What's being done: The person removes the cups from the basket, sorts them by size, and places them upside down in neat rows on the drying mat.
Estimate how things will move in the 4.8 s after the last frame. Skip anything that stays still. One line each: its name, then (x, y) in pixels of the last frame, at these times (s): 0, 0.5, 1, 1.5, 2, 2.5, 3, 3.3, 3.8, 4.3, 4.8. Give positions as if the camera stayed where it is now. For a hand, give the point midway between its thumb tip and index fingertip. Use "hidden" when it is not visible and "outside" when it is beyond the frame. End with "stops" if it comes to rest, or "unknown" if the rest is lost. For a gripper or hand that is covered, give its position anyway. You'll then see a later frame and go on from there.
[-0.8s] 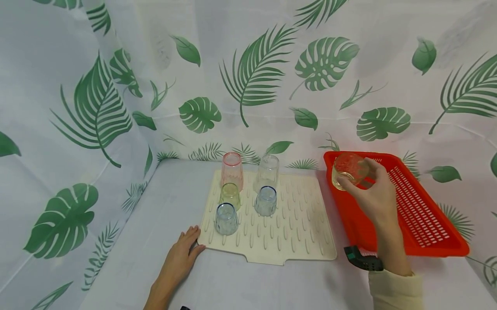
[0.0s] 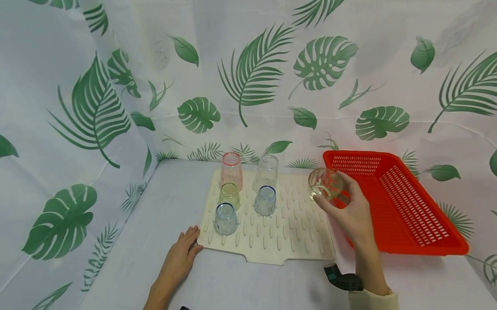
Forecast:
pale yellow-green glass cup: (325, 186) (316, 191) (310, 194) (308, 196) (297, 202) (282, 211) (272, 221) (267, 223) (263, 226) (260, 226) (256, 223)
right hand: (334, 184) (326, 190) (320, 192) (317, 195) (307, 200) (292, 211) (282, 220) (277, 223) (273, 225) (270, 227) (258, 233)

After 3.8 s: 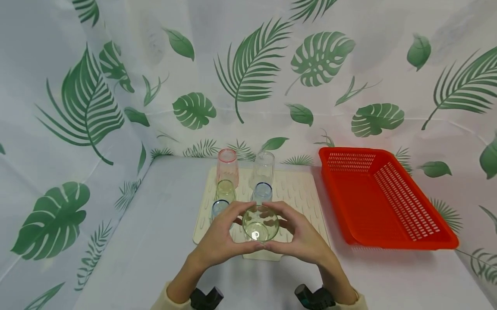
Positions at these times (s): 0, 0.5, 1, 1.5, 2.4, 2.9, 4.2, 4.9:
pale yellow-green glass cup: (260, 223) (257, 223) (253, 221) (263, 215) (269, 211) (265, 211) (262, 219) (262, 219)
left hand: (268, 222) (266, 222) (261, 220) (255, 216) (230, 218) (219, 222) (212, 233) (211, 233)
right hand: (270, 222) (267, 224) (255, 230) (276, 216) (277, 206) (274, 207) (269, 214) (269, 213)

